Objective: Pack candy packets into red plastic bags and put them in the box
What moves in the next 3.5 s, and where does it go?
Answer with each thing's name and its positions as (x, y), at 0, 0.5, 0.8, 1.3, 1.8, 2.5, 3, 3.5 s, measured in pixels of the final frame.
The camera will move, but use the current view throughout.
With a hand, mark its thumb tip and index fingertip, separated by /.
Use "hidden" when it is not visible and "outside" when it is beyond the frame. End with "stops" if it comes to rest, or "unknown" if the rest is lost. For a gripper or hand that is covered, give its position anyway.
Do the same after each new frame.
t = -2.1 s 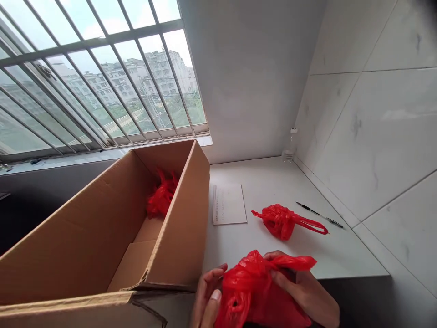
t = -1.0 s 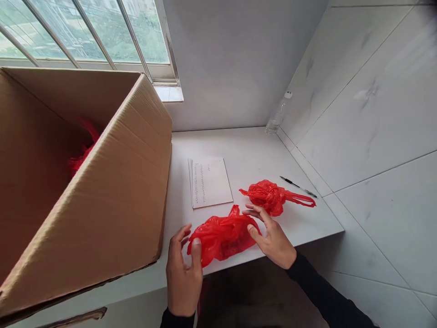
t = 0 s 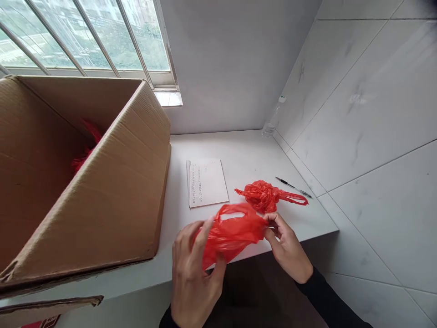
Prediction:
red plastic bag of candy packets: (229, 237) (223, 246) (225, 246) (235, 239) (225, 237) (223, 241) stops
left hand: (210, 246)/(208, 222) (190, 241)/(193, 226) (196, 243)/(197, 228) (223, 255)/(216, 241) (206, 232)/(207, 225) (209, 223)/(206, 229) (210, 237)/(198, 213) (192, 238)/(189, 228)
right hand: (264, 223)/(263, 226) (246, 248)/(236, 243) (241, 242)/(242, 255) (247, 237)/(236, 235) (238, 236)/(228, 231) (238, 249)/(225, 236) (237, 232)/(225, 221) (231, 236)/(221, 223)

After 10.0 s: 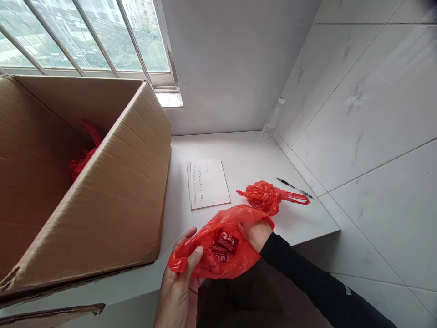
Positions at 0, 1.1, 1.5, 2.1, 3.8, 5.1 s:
red plastic bag of candy packets: (224, 242) (224, 246) (221, 249) (225, 267) (216, 260) (219, 259)
left hand: (206, 244)/(193, 228) (196, 248)/(194, 240) (195, 253)/(194, 239) (157, 273)/(180, 246) (215, 265)/(222, 266) (202, 267)/(205, 235)
right hand: (240, 218)/(234, 220) (257, 230)/(250, 226) (251, 230)/(248, 233) (279, 230)/(282, 233) (223, 223)/(211, 234) (225, 235)/(224, 240)

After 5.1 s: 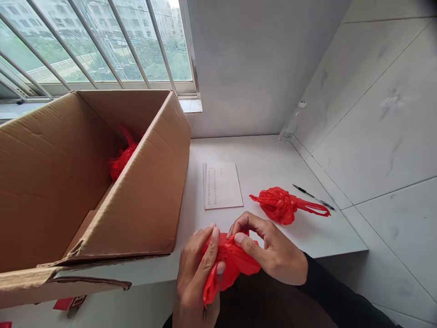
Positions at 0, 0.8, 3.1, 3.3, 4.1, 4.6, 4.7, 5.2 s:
red plastic bag of candy packets: (231, 259) (227, 258) (121, 159) stops
red plastic bag with long handles: (279, 204) (279, 204) (279, 204) (279, 204) (254, 219) (239, 235) (239, 235) (235, 237)
left hand: (214, 263)/(219, 234) (206, 279)/(210, 251) unknown
right hand: (237, 236)/(237, 241) (248, 239)/(242, 241) (239, 245)/(233, 245) (260, 228)/(254, 226) (268, 225)/(264, 219) (257, 232)/(252, 225) (258, 231)/(254, 222) (254, 230)/(250, 230)

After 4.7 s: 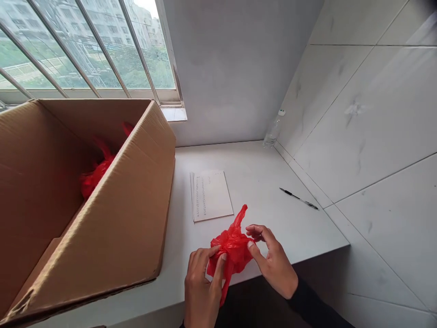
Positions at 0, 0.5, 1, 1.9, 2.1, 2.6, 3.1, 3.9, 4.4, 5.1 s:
red plastic bag with long handles: (232, 249) (228, 252) (230, 256) (229, 258) (228, 256) (232, 258) (237, 256) (243, 269) (248, 286) (237, 273)
left hand: (222, 256)/(222, 252) (213, 257)/(215, 260) (221, 260)/(222, 251) (190, 275)/(192, 261) (197, 280)/(194, 266) (205, 267)/(196, 262) (211, 274)/(199, 254) (192, 258)/(206, 276) (219, 251)/(229, 280) (235, 272)/(227, 248)
right hand: (251, 242)/(246, 232) (246, 241)/(243, 242) (247, 245)/(244, 242) (267, 247)/(267, 234) (265, 252)/(261, 241) (268, 260)/(269, 245) (282, 247)/(273, 238) (296, 236)/(290, 246) (267, 257)/(256, 247) (243, 263)/(238, 272)

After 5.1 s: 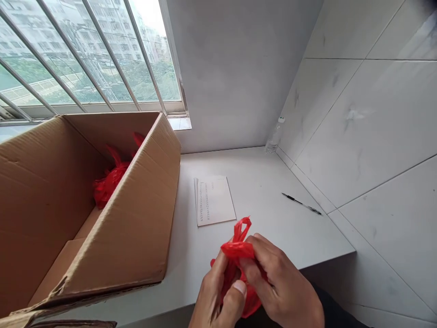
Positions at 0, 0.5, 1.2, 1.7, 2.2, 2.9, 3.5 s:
red plastic bag with long handles: (239, 273) (237, 275) (237, 271) (232, 273) (235, 274) (235, 275) (237, 283)
left hand: (237, 270)/(230, 249) (239, 257)/(242, 272) (219, 237)/(233, 237) (236, 252)/(230, 258) (225, 269)/(237, 268) (236, 261)/(240, 262) (225, 272)/(240, 260)
right hand: (244, 263)/(239, 271) (236, 273)/(240, 273) (256, 254)/(261, 254) (251, 291)/(250, 282) (236, 268)/(228, 252) (238, 263)/(227, 254) (235, 257)/(225, 261)

